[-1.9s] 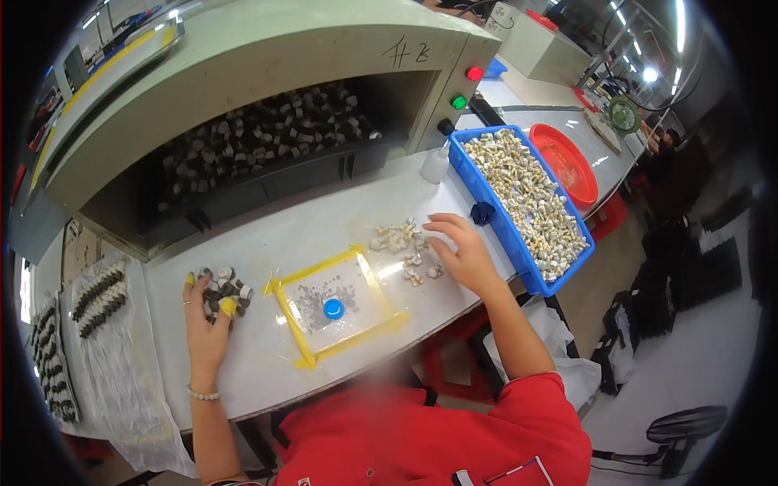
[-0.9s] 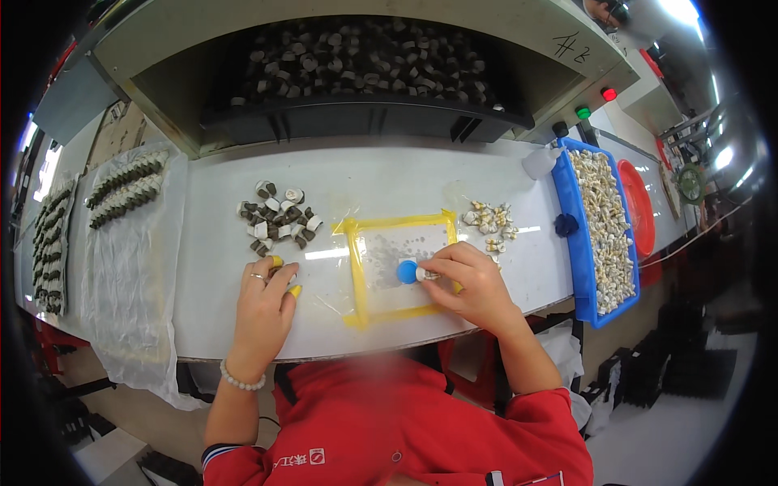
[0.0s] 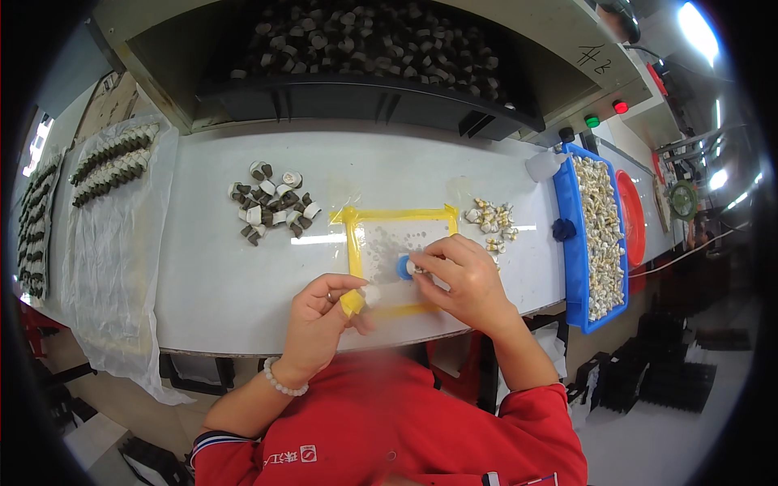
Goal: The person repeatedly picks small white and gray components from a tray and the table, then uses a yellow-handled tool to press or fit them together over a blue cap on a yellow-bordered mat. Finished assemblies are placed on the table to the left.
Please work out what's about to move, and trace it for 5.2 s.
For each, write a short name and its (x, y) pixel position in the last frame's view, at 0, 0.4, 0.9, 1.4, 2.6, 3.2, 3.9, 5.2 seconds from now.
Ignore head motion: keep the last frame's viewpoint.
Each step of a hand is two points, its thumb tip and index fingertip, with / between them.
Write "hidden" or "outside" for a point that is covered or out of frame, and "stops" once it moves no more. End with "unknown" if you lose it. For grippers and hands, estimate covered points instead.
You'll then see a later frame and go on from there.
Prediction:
dark gray and white figurine legs: (368, 295) (384, 295) (385, 296) (384, 302) hidden (220, 289) stops
white and gold figurine torso: (416, 267) (416, 264) (412, 289) (398, 302) hidden (229, 275) stops
dark gray and white figurine legs: hidden hidden hidden hidden (258, 240) (342, 290) (378, 294) (369, 315)
white and gold figurine torso: hidden hidden hidden hidden (453, 262) (426, 269) (416, 266) (385, 311)
left hand: (358, 302)/(362, 283) (373, 306)/(373, 285) (372, 307)/(372, 286) (370, 311)/(372, 295) (256, 253)/(252, 232) (343, 310)/(339, 279) (370, 311)/(369, 284) (363, 329)/(363, 307)
right hand: (425, 274)/(416, 261) (424, 272)/(416, 256) (418, 298)/(406, 275) (408, 309)/(395, 291) (459, 276)/(457, 258) (434, 277)/(430, 266) (422, 273)/(417, 262) (424, 296)/(417, 284)

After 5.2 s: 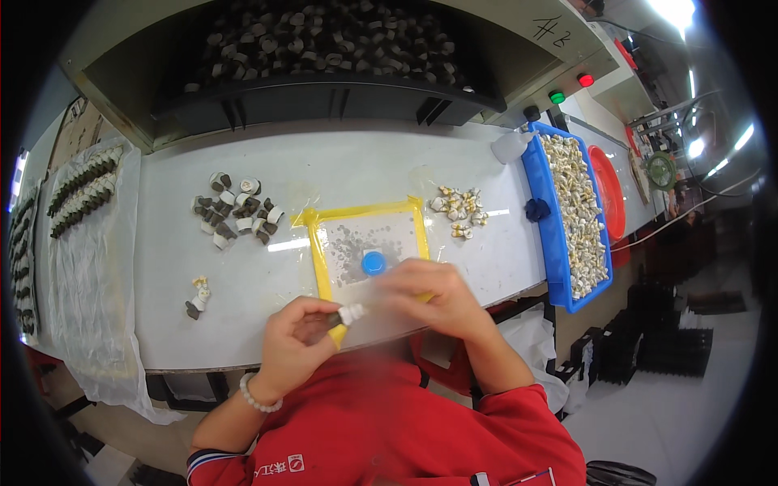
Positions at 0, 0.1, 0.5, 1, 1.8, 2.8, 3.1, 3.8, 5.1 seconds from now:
dark gray and white figurine legs: (342, 317) (303, 320) (194, 310) stops
white and gold figurine torso: (357, 311) (315, 308) (198, 294) stops
dark gray and white figurine legs: hidden hidden hidden (240, 244) (277, 317) (306, 308) (332, 304) (344, 307) hidden
white and gold figurine torso: hidden hidden (452, 237) (421, 260) (411, 257) (378, 264) (379, 263) (365, 302) hidden
left hand: (337, 332)/(335, 310) (303, 337)/(298, 317) (219, 321)/(205, 298) (235, 262)/(235, 246) (278, 340)/(280, 303) (314, 324)/(313, 294) (328, 313)/(328, 293) (336, 317)/(336, 297) (239, 278)/(234, 246)
right hand: (396, 292)/(387, 281) (439, 258)/(439, 248) (457, 246)/(461, 235) (434, 267)/(426, 251) (419, 262)/(415, 250) (395, 269)/(382, 256) (395, 267)/(382, 253) (379, 309)/(359, 289) (435, 236)/(429, 221)

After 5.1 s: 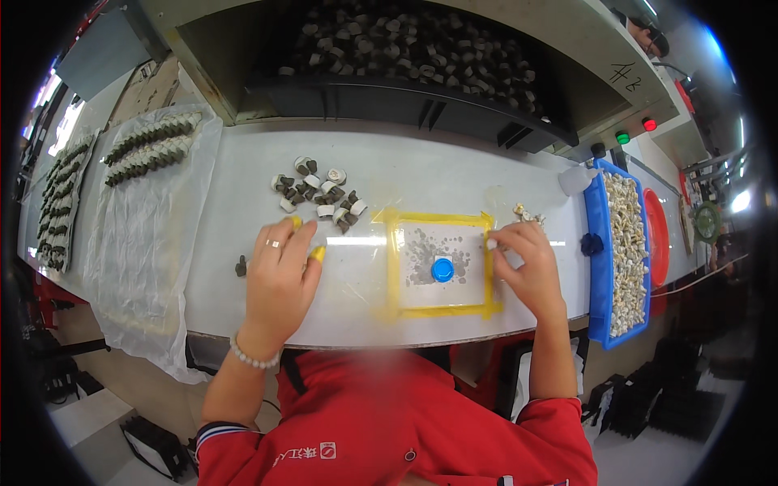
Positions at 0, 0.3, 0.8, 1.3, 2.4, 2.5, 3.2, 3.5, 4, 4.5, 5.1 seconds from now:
dark gray and white figurine legs: hidden hidden hidden (348, 242) (393, 305) (397, 307) (408, 301) (413, 305) (414, 307) (409, 307) (297, 292)
white and gold figurine torso: (492, 243) (485, 265) (460, 269) (444, 265) (451, 266) (450, 267) (451, 280) (443, 297) (431, 307) (423, 309) (310, 281)
left hand: (309, 260)/(312, 229) (319, 241)/(329, 212) (324, 245)/(338, 217) (336, 252)/(343, 234) (384, 291)/(386, 292) (392, 297)/(390, 293) (400, 310)/(403, 288) (402, 309)/(411, 296) (402, 307)/(409, 305) (401, 314)/(404, 310) (298, 315)/(290, 281)
right hand: (499, 253)/(497, 238) (488, 272)/(485, 256) (468, 276)/(463, 265) (454, 276)/(448, 268) (461, 275)/(456, 260) (460, 276)/(454, 261) (453, 293)/(453, 270) (446, 305)/(440, 284) (434, 318)/(427, 295) (433, 317)/(422, 302) (521, 239)/(521, 225)

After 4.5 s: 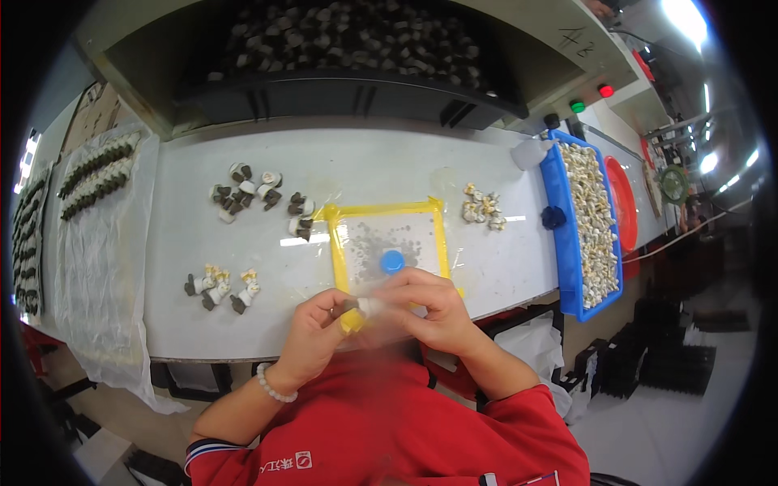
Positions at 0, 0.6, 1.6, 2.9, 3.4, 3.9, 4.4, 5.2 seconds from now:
dark gray and white figurine legs: (361, 306) (248, 304) stops
white and gold figurine torso: (377, 306) (259, 292) hidden (257, 290) stops
dark gray and white figurine legs: (300, 227) (300, 227) (315, 257) (369, 294) (369, 294) (369, 297) (371, 304) hidden
white and gold figurine torso: hidden (471, 209) (434, 264) (394, 262) (400, 260) (386, 294) (386, 302) (278, 311)
left hand: (355, 313)/(359, 308) (255, 326)/(240, 293) (310, 270)/(310, 240) (362, 310)/(357, 286) (361, 308)/(357, 287) (360, 309)/(358, 292) (364, 314)/(365, 297) (273, 344)/(271, 326)
right hand: (389, 313)/(375, 298) (475, 220)/(473, 206) (431, 273)/(431, 256) (403, 269)/(395, 255) (410, 271)/(399, 252) (394, 302)/(381, 280) (392, 311)/(379, 290) (322, 292)/(296, 271)

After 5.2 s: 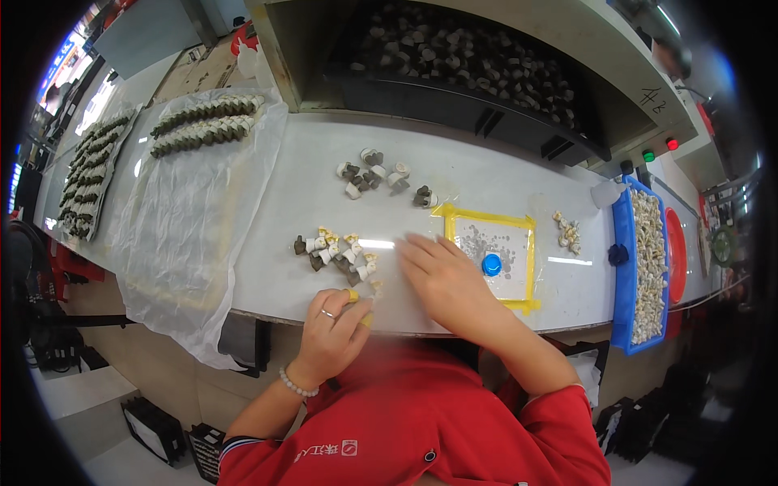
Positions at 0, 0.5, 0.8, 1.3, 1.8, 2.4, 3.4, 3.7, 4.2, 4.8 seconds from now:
left hand: (360, 321)/(368, 302) (342, 273)/(338, 251) (343, 283)/(340, 261) (348, 292)/(345, 266) (344, 297)/(347, 270) (346, 280)/(346, 267) (343, 279)/(351, 267) (352, 292)/(357, 265) (358, 320)/(345, 275) (341, 310)/(333, 265)
right hand: (423, 280)/(404, 257) (400, 314)/(394, 295) (393, 308)/(383, 294) (388, 307)/(385, 290) (385, 304)/(384, 281) (386, 302)/(379, 275) (384, 305)/(383, 277) (383, 304)/(383, 277) (380, 306)/(368, 284) (324, 233)/(314, 226)

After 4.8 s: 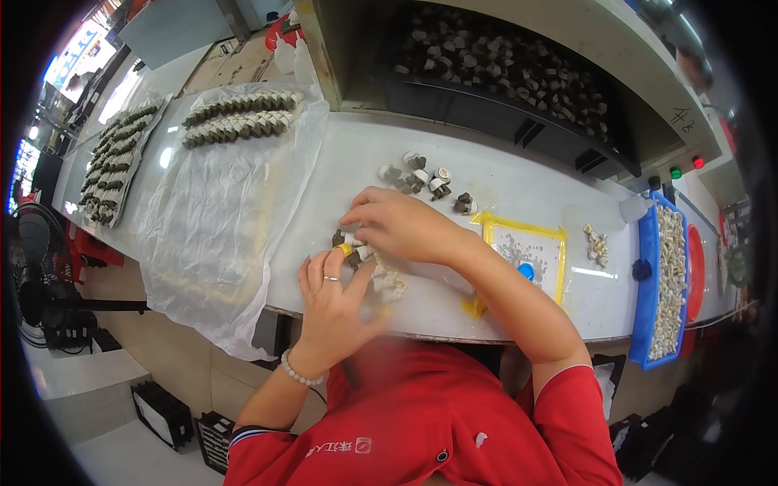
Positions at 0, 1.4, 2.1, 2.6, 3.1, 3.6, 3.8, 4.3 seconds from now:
dark gray and white figurine legs: (342, 239) (342, 239) (340, 244) (338, 246) (337, 247) (337, 256) (338, 255) (315, 235)
left hand: (375, 310)/(371, 266) (372, 312)/(372, 270) (366, 313)/(364, 268) (360, 317)/(361, 274) (356, 317)/(357, 275) (362, 310)/(359, 265) (362, 308)/(360, 263) (365, 304)/(361, 263)
right hand: (364, 233)/(354, 225) (368, 238)/(361, 226) (358, 239)/(348, 235) (354, 245)/(348, 239) (355, 249)/(345, 244) (369, 248)/(363, 238) (364, 261)/(365, 250) (491, 389)/(492, 383)

